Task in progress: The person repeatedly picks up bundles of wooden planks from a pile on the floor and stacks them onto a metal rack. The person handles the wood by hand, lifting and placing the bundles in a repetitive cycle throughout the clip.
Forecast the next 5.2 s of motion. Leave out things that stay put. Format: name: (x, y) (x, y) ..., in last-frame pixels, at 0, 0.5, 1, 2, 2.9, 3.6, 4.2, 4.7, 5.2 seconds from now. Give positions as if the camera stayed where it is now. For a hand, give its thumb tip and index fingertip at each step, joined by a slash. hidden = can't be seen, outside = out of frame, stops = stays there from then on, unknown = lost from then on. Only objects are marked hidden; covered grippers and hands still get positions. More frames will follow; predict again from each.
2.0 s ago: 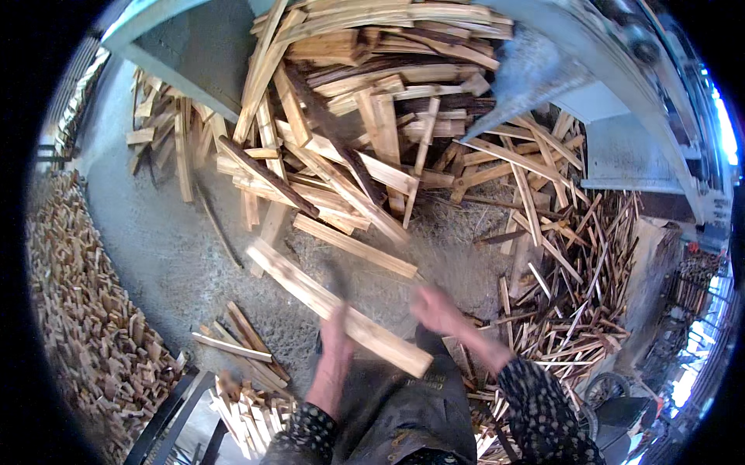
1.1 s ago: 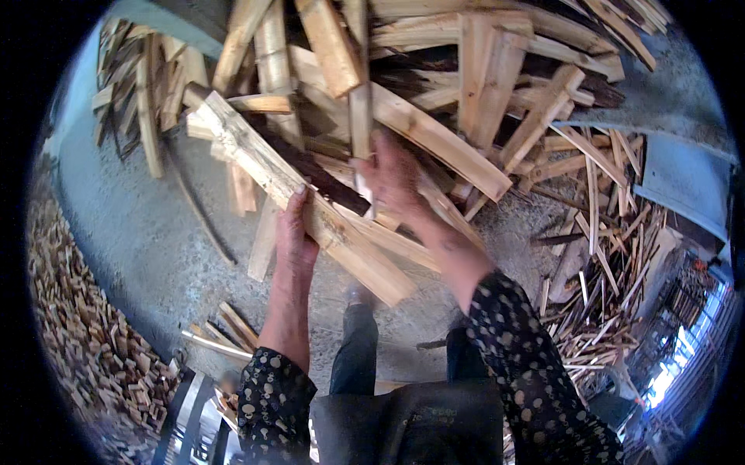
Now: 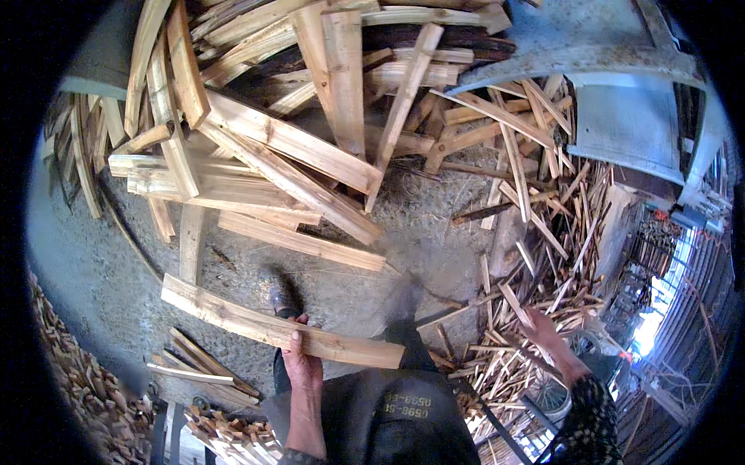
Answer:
bundle of pale wooden planks: (279, 332) (251, 307) (253, 288) (258, 294) (267, 265) (198, 239) (219, 234) (230, 247) (262, 261)
narrow pale wooden plank: (399, 110) (424, 125) (279, 221) (279, 221) (314, 218) (208, 224) hidden hidden hidden
thin tapered wooden strip: (142, 141) (142, 141) (135, 156) (488, 184) hidden hidden hidden hidden hidden
left hand: (297, 334)/(294, 318) (278, 311)/(277, 303) (278, 297)/(280, 289) (270, 293)/(273, 288) (260, 262)/(271, 248) (188, 247)/(195, 234) (201, 262)/(221, 243) (226, 274)/(244, 257) (280, 289)/(291, 274)
right hand: (518, 329)/(526, 308) (412, 130)/(415, 123) (171, 154)/(157, 132) (524, 287)/(528, 256) (398, 290)/(396, 263) (258, 219)/(249, 185) (247, 232)/(245, 210) (241, 234)/(242, 209) (292, 264)/(288, 238)

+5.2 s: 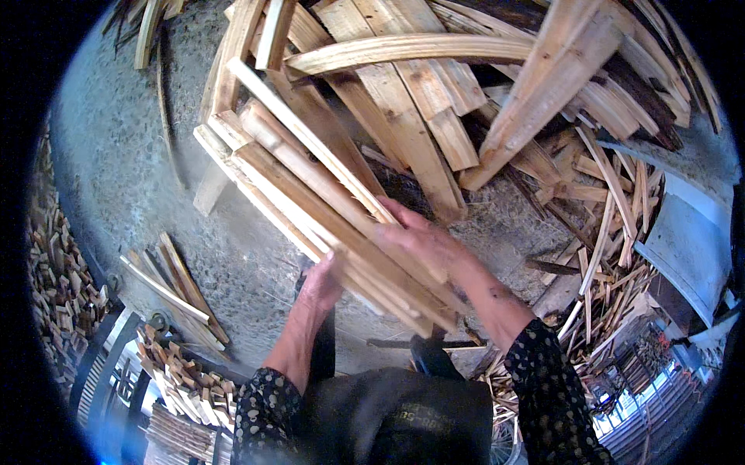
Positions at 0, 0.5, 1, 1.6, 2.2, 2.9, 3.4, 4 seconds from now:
bundle of pale wooden planks: (326, 209) (334, 208) (448, 390) (453, 367) (343, 447) hidden hidden hidden
left hand: (331, 253)/(345, 238) (337, 231)/(346, 219) (456, 419)/(452, 404) (460, 395)/(456, 376) outside/(433, 453) unknown
right hand: (377, 235)/(374, 198) (385, 239)/(383, 205) (482, 448)/(473, 397) (481, 391)/(473, 374) outside/(430, 460) unknown

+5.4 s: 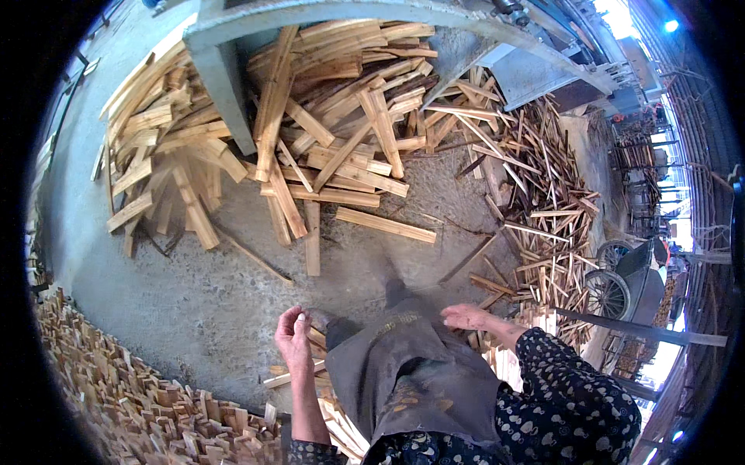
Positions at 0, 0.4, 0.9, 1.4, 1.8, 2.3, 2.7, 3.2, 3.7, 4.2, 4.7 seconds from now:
bundle of tan wooden planks: (385, 224) (389, 221) (385, 232) (339, 208) (257, 224) (273, 228) (272, 228) (268, 203) (272, 172) (289, 168) (305, 141)
long tan wooden plank: (272, 122) (272, 122) (272, 122) (272, 122) (272, 122) (292, 120) (289, 118) (311, 161) (274, 149) (285, 145) hidden
left hand: (302, 315)/(301, 310) (362, 294)/(362, 292) (386, 293)/(382, 293) (405, 223)/(399, 221) (318, 228)/(313, 228) (334, 223)/(323, 225) (335, 225)/(324, 226) (319, 201)/(312, 204) (291, 185)/(273, 193) (308, 175)/(301, 181) (320, 145)/(315, 147)
right hand: (446, 322)/(442, 313) (421, 250)/(423, 239) (410, 247)/(408, 237) (366, 212)/(353, 197) (311, 123)/(313, 113) (297, 102)/(298, 102) (276, 75)/(280, 79) (325, 159)/(328, 164) (284, 151)/(286, 146) (310, 167)/(317, 169) (325, 118)/(329, 119)

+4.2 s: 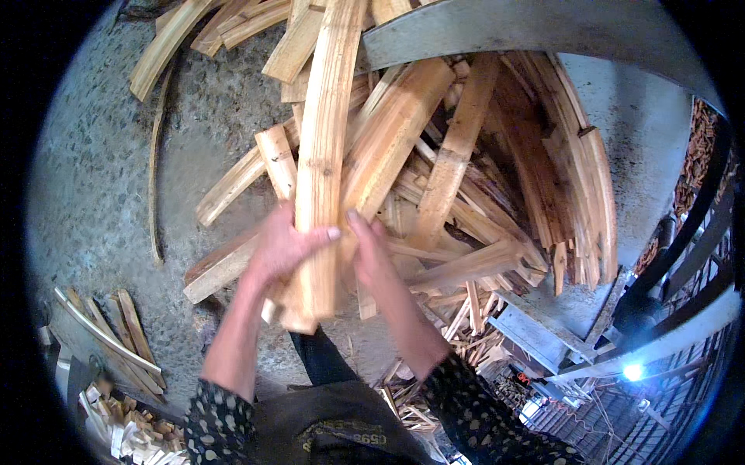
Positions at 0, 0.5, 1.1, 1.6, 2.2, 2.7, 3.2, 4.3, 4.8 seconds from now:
bundle of tan wooden planks: (332, 163) (399, 176) (369, 301) (208, 338) hidden hidden hidden hidden hidden
left hand: (342, 235)/(317, 199) (422, 246)/(404, 214) (418, 419)/(379, 375) (205, 378)/(196, 329) unknown
right hand: (353, 209)/(348, 206) (458, 202)/(448, 193) (420, 390)/(409, 336) (246, 389)/(246, 340) outside unknown

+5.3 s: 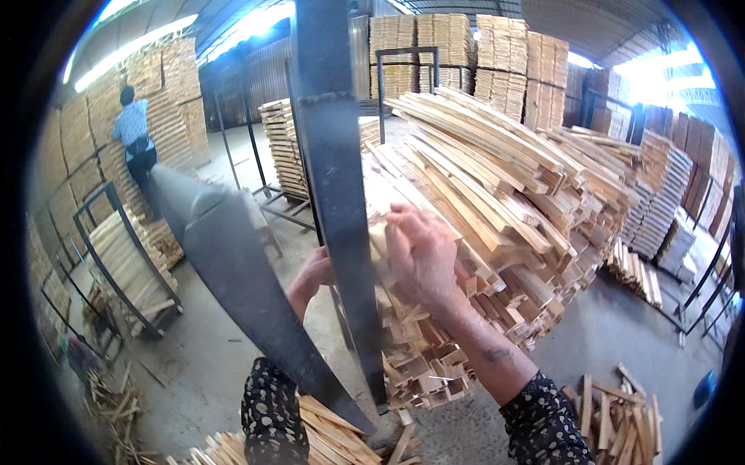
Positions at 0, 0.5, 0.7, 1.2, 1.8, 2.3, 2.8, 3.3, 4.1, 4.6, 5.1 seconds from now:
bundle of tan wooden planks: (390, 203) (413, 182) (413, 186) (372, 207) (391, 220) (391, 220) hidden hidden hidden hidden hidden
short reddish wood scrap: hidden (454, 259) (454, 259) (454, 259) (448, 263) outside outside hidden hidden hidden hidden
left hand: (332, 234)/(341, 227) (366, 173)/(376, 162) (342, 178)/(354, 167) (308, 194)/(325, 187) (287, 212)/(309, 209) (320, 331)/(300, 290) (320, 275)/(316, 263) outside outside unknown
right hand: (392, 230)/(393, 219) (367, 264)/(383, 239) (359, 257)/(365, 235) (462, 274)/(465, 242) (461, 259)/(454, 238) (470, 422)/(469, 403) outside unknown

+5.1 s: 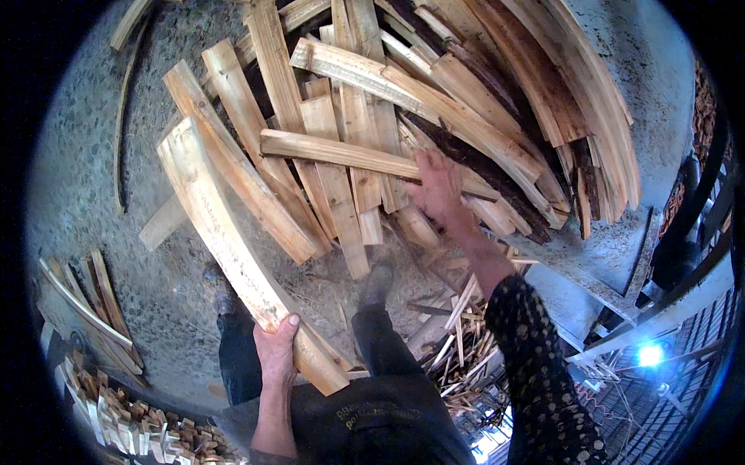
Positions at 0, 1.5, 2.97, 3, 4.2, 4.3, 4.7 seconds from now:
bundle of wide wooden planks: (242, 258) (218, 133) (212, 162) (212, 163) (231, 175) stops
reddish-edged wooden plank: (368, 198) (368, 198) (368, 198) (368, 198) (334, 175) (343, 168) (321, 196)
left hand: (294, 315)/(281, 302) (250, 222)/(226, 205) (221, 198)/(204, 180) (218, 198)/(205, 179) (250, 214)/(235, 198) (247, 214)/(233, 200) (248, 210)/(237, 196)
right hand: (412, 177)/(421, 154) (409, 177)/(413, 140) (361, 186)/(373, 160) (348, 167)/(362, 142) (333, 191)/(340, 183) (346, 197)/(346, 183) (314, 139)/(313, 125)

